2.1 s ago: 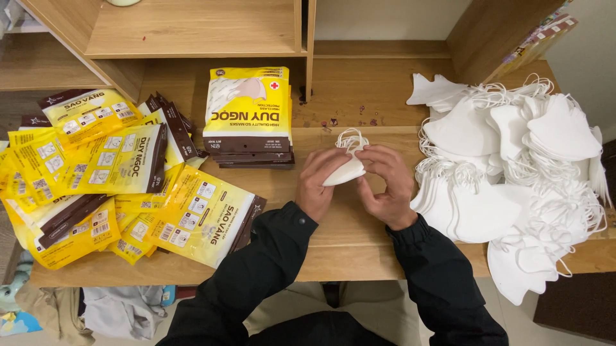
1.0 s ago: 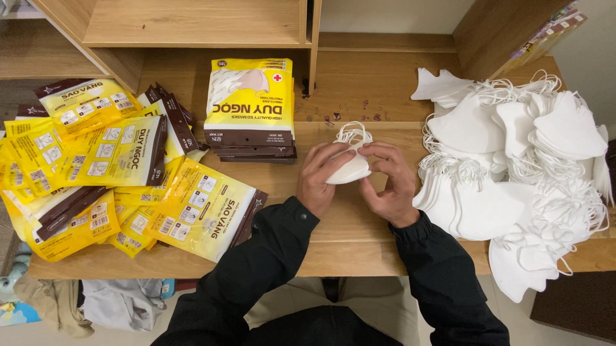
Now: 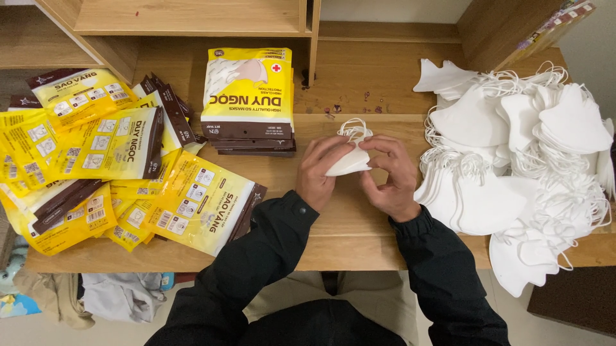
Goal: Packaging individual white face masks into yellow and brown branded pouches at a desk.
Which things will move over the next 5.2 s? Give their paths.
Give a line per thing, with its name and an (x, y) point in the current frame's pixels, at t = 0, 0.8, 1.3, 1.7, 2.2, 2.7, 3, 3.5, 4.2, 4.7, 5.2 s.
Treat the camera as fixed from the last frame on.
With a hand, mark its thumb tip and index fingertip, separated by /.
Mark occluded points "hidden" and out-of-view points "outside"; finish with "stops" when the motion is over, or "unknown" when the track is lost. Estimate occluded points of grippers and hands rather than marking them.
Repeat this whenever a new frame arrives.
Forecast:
left hand: (339, 154)/(355, 145) (340, 154)/(355, 144) (341, 155)/(355, 145) (342, 155)/(355, 145) (344, 158)/(355, 146) (330, 139)/(352, 155) (317, 135)/(352, 143) (320, 133)/(351, 141) (337, 141)/(353, 151) (351, 150)/(354, 158) (349, 148)/(354, 157)
right hand: (361, 164)/(368, 166) (360, 164)/(369, 166) (361, 164)/(367, 166) (361, 164)/(368, 166) (361, 155)/(373, 140) (363, 147)/(362, 134) stops

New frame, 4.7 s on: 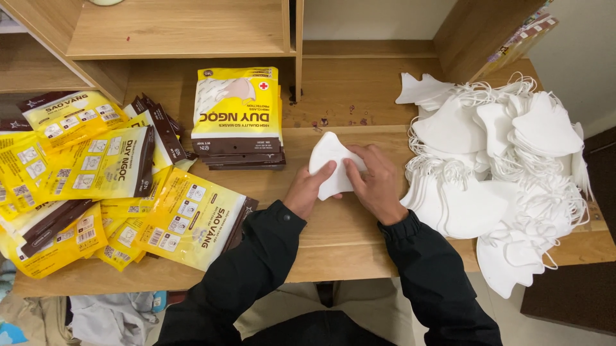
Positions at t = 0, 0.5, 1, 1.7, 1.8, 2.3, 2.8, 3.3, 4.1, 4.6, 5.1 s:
stack of white face masks: (333, 166) (333, 166) (332, 164) (333, 162) (334, 162) (335, 164) (335, 164) (333, 162) (327, 157) (315, 156) (322, 159)
single white face mask: (450, 127) (450, 127) (450, 127) (450, 127) (450, 127) (450, 127) (441, 129) (365, 188) (367, 200) (331, 171) (333, 171)
left hand: (338, 161)/(342, 169) (336, 159)/(342, 167) (333, 156)/(337, 163) (330, 156)/(333, 161) (331, 156)/(334, 160) (331, 158)/(333, 165) (332, 157)/(335, 166) (330, 157)/(333, 165) (323, 150)/(325, 157) (324, 158)/(326, 156) (315, 149)/(333, 153)
right hand: (347, 159)/(346, 147) (346, 159)/(346, 148) (356, 155)/(360, 143) (459, 172)/(466, 154) (473, 171)/(477, 154) (449, 152)/(437, 133) (446, 140)/(441, 138) (367, 187)/(369, 179) (371, 178)/(375, 177) (353, 150)/(351, 144) (345, 151)/(351, 144)

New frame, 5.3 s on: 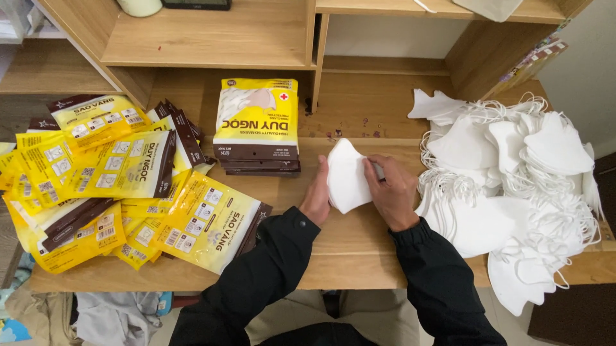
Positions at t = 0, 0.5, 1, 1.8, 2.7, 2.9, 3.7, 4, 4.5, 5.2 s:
left hand: (326, 152)/(341, 154) (350, 168)/(359, 173) (353, 172)/(355, 173) (350, 172)/(353, 175) (362, 177)/(358, 182) (358, 177)/(352, 180) (352, 169)/(345, 178) (350, 170)/(339, 160) (349, 168)/(341, 167) (355, 170)/(345, 164)
right hand: (366, 159)/(369, 157) (369, 159)/(371, 158) (390, 149)/(387, 150) (371, 181)/(363, 148) (371, 186)/(360, 161) (370, 185)/(360, 159) (365, 188)/(356, 159) (359, 188)/(356, 161) (359, 188)/(356, 160) (361, 181)/(355, 172)

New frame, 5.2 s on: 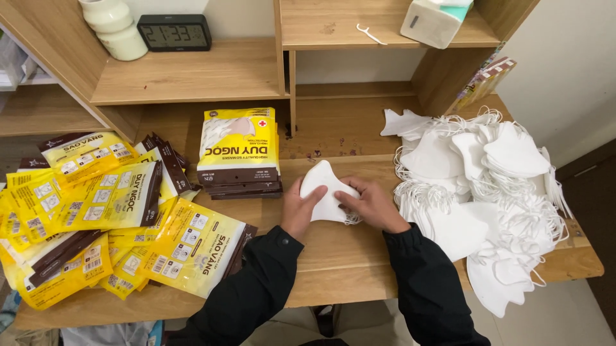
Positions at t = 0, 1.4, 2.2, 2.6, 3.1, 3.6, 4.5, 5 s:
stack of white face masks: (326, 192) (326, 224) (357, 244) (361, 250) (359, 279) (341, 293) (328, 284) (329, 275)
yellow and brown Sao Vang pouch: (196, 249) (196, 249) (196, 249) (207, 243) (254, 249) (287, 241) (291, 220) (311, 215)
left hand: (329, 186)/(321, 181) (336, 209)/(325, 207) (260, 239)/(243, 227) (247, 268)/(240, 256) (295, 262)/(296, 253) (314, 259)/(315, 243) (321, 251)/(324, 248) (302, 248)/(269, 221)
right hand: (337, 196)/(331, 188) (331, 221)/(324, 204) (367, 239)/(367, 233) (372, 244)/(370, 240) (363, 272)/(361, 265) (339, 283)/(338, 280) (327, 273)/(330, 269) (334, 261)/(339, 257)

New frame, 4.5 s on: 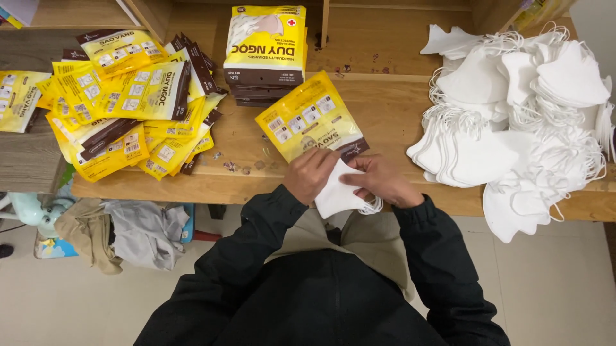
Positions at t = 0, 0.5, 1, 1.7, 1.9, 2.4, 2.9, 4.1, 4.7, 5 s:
stack of white face masks: (340, 190) (342, 181) (345, 192) (350, 158) (349, 154) (349, 152) (350, 154) (343, 161) (343, 167) (343, 170)
yellow and brown Sao Vang pouch: (311, 123) (331, 119) (330, 127) (299, 103) (295, 102) (297, 102) (304, 103) (308, 109) (316, 114) (320, 116)
left hand: (337, 157)/(340, 154) (319, 151)/(290, 119) (344, 173)/(330, 160) (329, 145)/(309, 130) (328, 146)/(306, 130) (330, 149)/(310, 131) (331, 148)/(313, 125) (332, 155)/(315, 132) (339, 165)/(322, 140) (342, 165)/(324, 141)
right hand: (341, 180)/(343, 178) (348, 168)/(354, 167) (346, 176)/(353, 178) (357, 173)/(356, 163) (355, 168)/(360, 162) (351, 161)/(357, 155) (351, 161)/(357, 159) (353, 159)/(354, 160) (350, 151)/(350, 154) (348, 147)/(350, 153)

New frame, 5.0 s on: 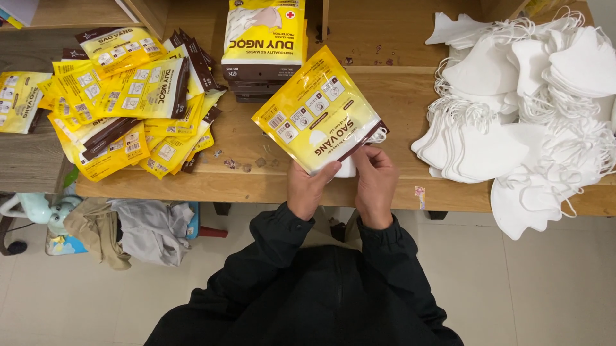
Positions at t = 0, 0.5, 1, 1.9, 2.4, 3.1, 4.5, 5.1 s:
yellow and brown Sao Vang pouch: (320, 112) (331, 122) (335, 125) (343, 131) (343, 134) (345, 139) (334, 133) (337, 133)
left hand: (343, 162)/(325, 137) (350, 170)/(337, 148) (352, 169)/(335, 142) (357, 176)/(343, 151) (352, 174)/(339, 154) (356, 181)/(346, 159) (348, 174)/(332, 155) (349, 179)/(334, 157)
right hand: (349, 144)/(351, 149) (342, 145)/(347, 141) (347, 154)/(348, 145) (389, 156)/(427, 142) (392, 154)/(391, 156) (395, 158)/(397, 164) (360, 154)/(354, 168) (347, 166)/(347, 173)

